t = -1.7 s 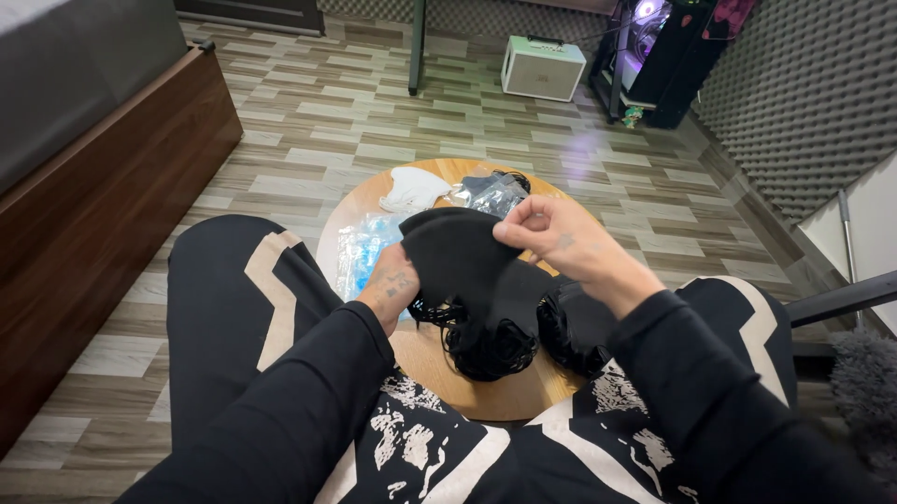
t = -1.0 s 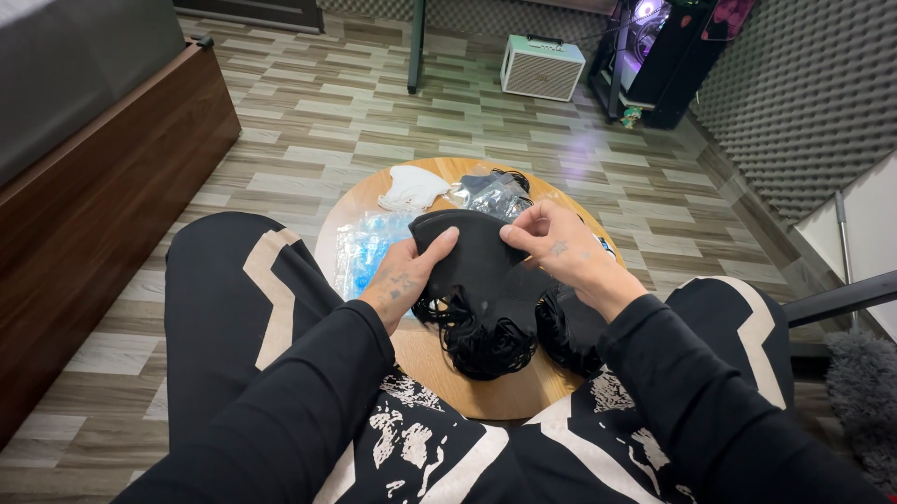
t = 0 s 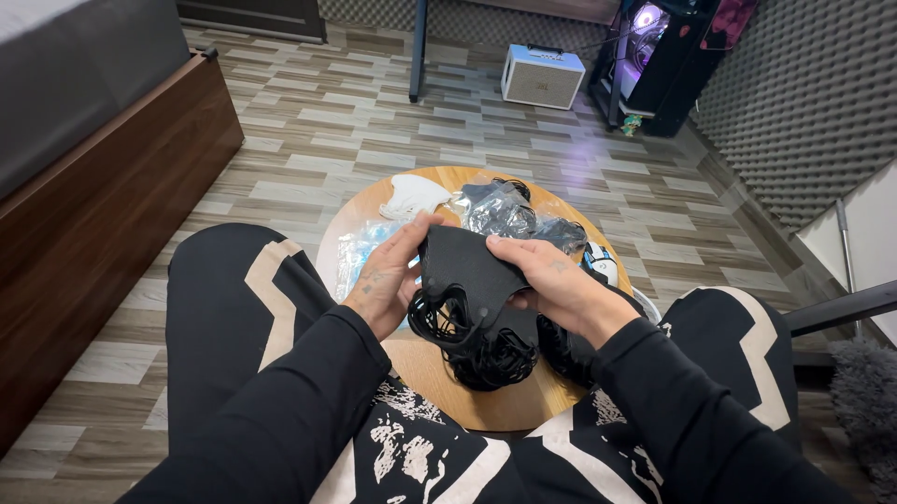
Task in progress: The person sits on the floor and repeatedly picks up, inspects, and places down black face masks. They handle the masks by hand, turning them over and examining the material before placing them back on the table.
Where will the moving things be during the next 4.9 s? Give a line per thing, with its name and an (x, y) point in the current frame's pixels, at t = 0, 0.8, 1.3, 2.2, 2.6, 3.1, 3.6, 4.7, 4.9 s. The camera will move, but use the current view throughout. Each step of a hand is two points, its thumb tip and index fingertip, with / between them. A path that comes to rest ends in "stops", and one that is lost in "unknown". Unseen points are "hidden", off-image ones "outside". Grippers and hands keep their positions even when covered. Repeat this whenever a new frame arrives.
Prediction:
stack of black face masks: (469, 273) (440, 256) (445, 257) (440, 251) (428, 238) (450, 258) (467, 269) (478, 273) (476, 272)
black face mask: hidden (507, 297) (504, 296) (556, 256) (486, 278) (461, 262) (470, 270) hidden hidden
left hand: (421, 218)/(439, 222) (440, 240)/(434, 255) (445, 243)/(435, 252) (436, 235)/(433, 246) (445, 236)/(442, 248) (462, 247)/(458, 260) (463, 240)/(469, 260) (433, 218)/(458, 232) (478, 255)/(482, 273)
right hand: (487, 243)/(474, 260) (526, 250)/(535, 243) (517, 300)/(535, 275) (593, 246)/(592, 231) (517, 246)/(513, 239) (495, 233)/(503, 233) (493, 237)/(506, 230) (498, 244)/(488, 253) (490, 232)/(481, 235)

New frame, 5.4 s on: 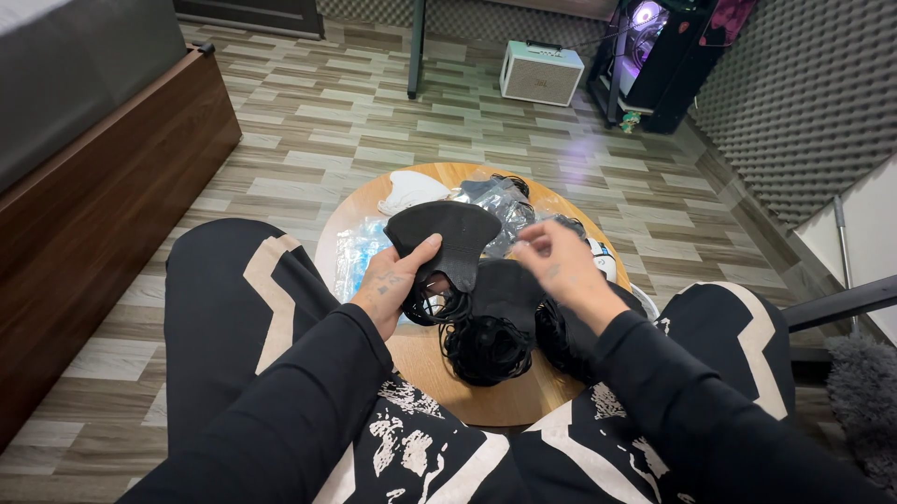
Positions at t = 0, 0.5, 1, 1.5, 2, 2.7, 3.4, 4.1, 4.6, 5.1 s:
stack of black face masks: (443, 244) (446, 247) (444, 247) (449, 234) (459, 260) (477, 264) (482, 268) (495, 255) (525, 251) (528, 254)
black face mask: (506, 290) (502, 288) (528, 259) (492, 294) (467, 260) (479, 265) hidden hidden hidden hidden
left hand: (446, 237)/(442, 251) (445, 243)/(438, 254) (446, 242)/(440, 253) (453, 237)/(442, 250) (468, 252)/(464, 267) (474, 241)/(480, 260) (439, 209)/(454, 207) (419, 213)/(415, 215) (351, 297)/(336, 275) (342, 268)/(347, 264)
right hand: (516, 247)/(522, 238) (511, 291)/(527, 262) (558, 234)/(559, 231) (508, 260)/(504, 260) (488, 231)/(496, 229) (480, 234)/(482, 238) (492, 234)/(489, 245) (503, 229)/(508, 229) (531, 232)/(530, 244) (535, 235)/(533, 249)

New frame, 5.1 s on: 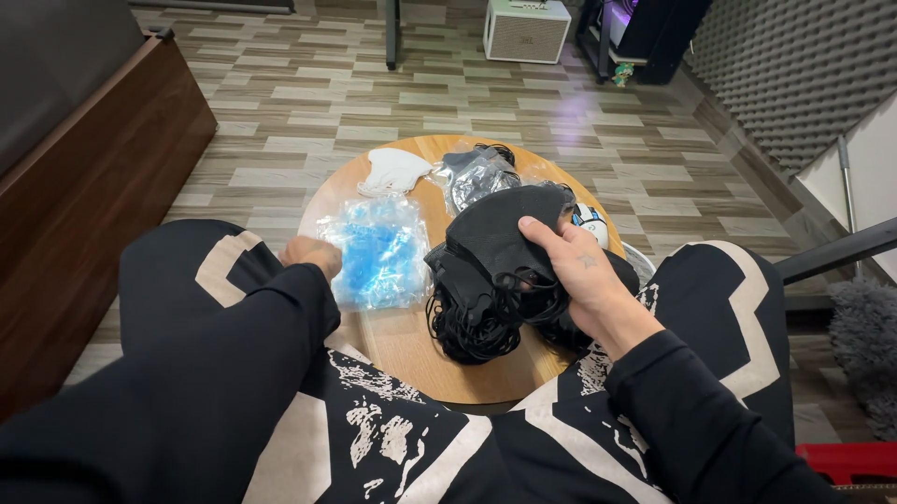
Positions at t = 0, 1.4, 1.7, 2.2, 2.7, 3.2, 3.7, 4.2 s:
stack of black face masks: (507, 238) (505, 240) (546, 178) (538, 198) (533, 236) (530, 239) (514, 247) (513, 258)
clear plastic bag: (367, 252) (421, 223) (449, 244) (477, 290) (472, 287) (475, 289) (480, 275) (489, 269)
left hand: (327, 258)/(332, 253) (430, 205)/(418, 196) (455, 215)/(448, 203) (474, 241)/(473, 218) (497, 245)/(498, 201) (498, 250)/(513, 188) (508, 230)/(520, 155) (514, 248)/(521, 191)
right hand: (513, 217)/(514, 231) (509, 225)/(519, 216) (555, 159)/(561, 153) (530, 184)/(529, 176) (518, 243)/(526, 215) (523, 242)/(538, 226) (516, 240)/(526, 228) (539, 262)/(537, 265)

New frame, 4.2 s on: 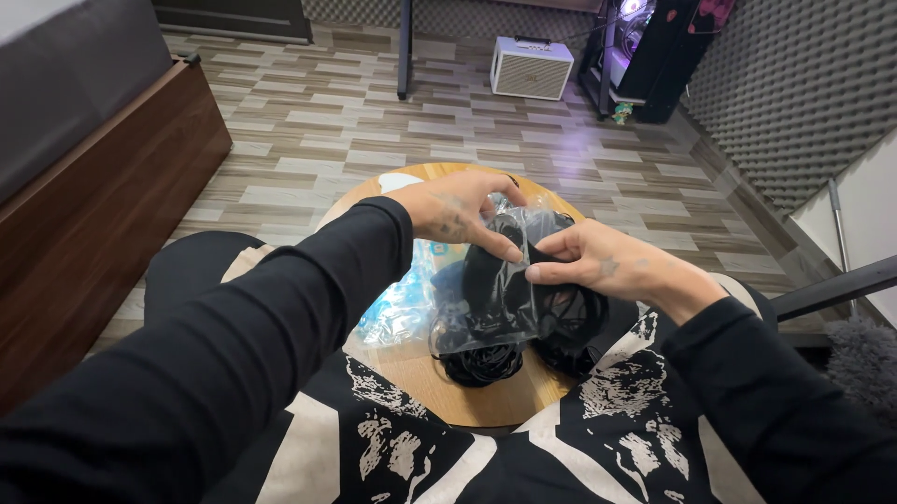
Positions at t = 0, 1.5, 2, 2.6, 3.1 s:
stack of black face masks: (512, 273) (495, 258) (490, 260) (465, 249) (483, 258)
clear plastic bag: (491, 280) (499, 264) (497, 263) (470, 248) (483, 256)
left hand: (514, 261)/(520, 209) (498, 252)/(492, 247) (503, 252)/(492, 254) (455, 230)/(449, 242) (465, 238)/(441, 240)
right hand: (537, 277)/(535, 280) (522, 259)/(513, 264) (517, 249)/(529, 275) (555, 245)/(534, 273) (543, 239)/(552, 237)

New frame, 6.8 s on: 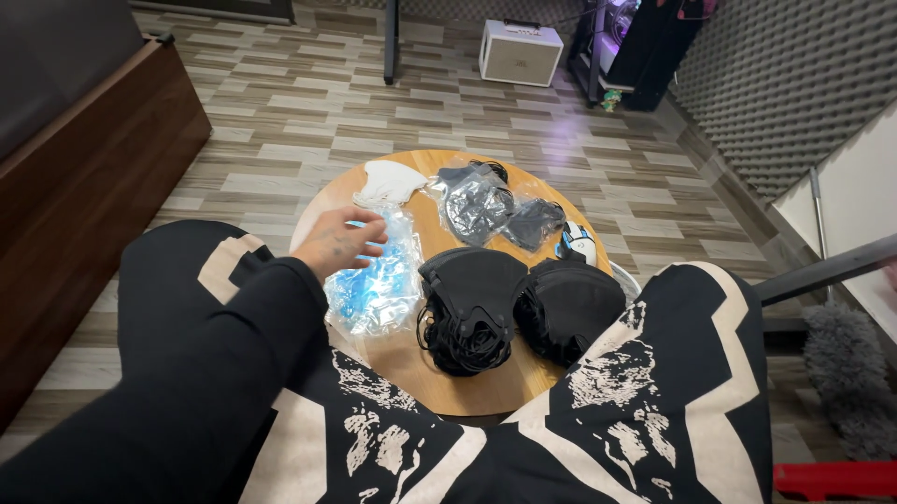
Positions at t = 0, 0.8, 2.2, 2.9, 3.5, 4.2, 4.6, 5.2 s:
black face mask: (474, 281) (480, 278) (441, 260) (441, 260) (441, 253) (455, 266) (467, 277) (475, 280)
black face mask: hidden hidden (499, 297) (502, 283) (533, 256) (465, 267) (469, 277) (475, 280)
left hand: (386, 223)/(381, 224) (428, 265)/(436, 264) (438, 245)/(436, 258) (435, 244)/(433, 258) (435, 239)/(429, 249) (459, 240)/(460, 258) (455, 242)/(461, 265) (429, 225)/(441, 232)

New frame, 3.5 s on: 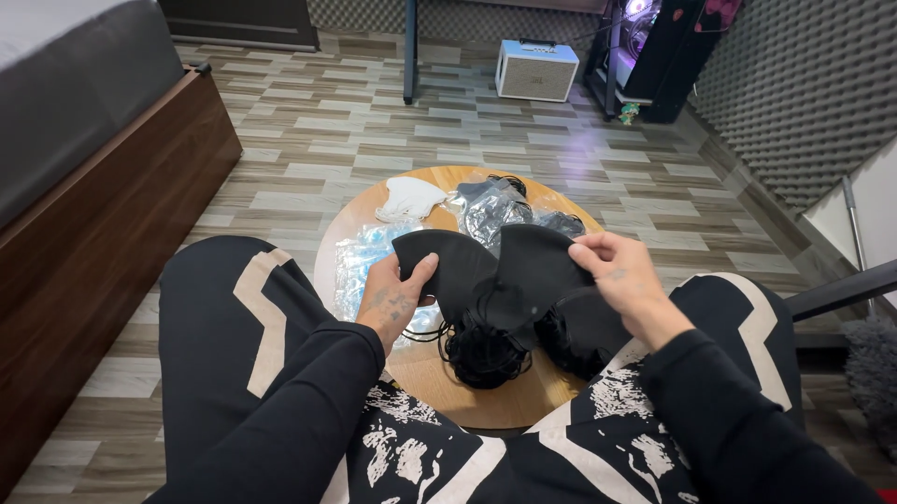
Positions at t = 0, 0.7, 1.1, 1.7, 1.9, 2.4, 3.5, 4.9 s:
black face mask: (444, 266) (457, 279) (470, 289) (478, 292) (480, 284) (435, 267) (437, 269) (445, 278)
black face mask: (537, 267) (469, 280) (473, 289) (478, 292) (480, 284) (435, 267) (437, 269) (446, 277)
black face mask: hidden hidden hidden hidden hidden (501, 299) (505, 292) (468, 281)
left hand: (439, 252)/(433, 262) (461, 254)/(464, 271) (458, 255)/(465, 278) (432, 239)/(444, 246) (439, 229)/(460, 246) (436, 256)/(436, 272) (439, 258)/(441, 274) (459, 253)/(471, 275)
right hand: (572, 251)/(571, 244) (495, 261)/(505, 263) (492, 261)/(498, 260) (496, 263)/(485, 268) (493, 253)/(487, 259) (509, 260)/(516, 253) (525, 266)/(528, 265) (491, 256)/(499, 254)

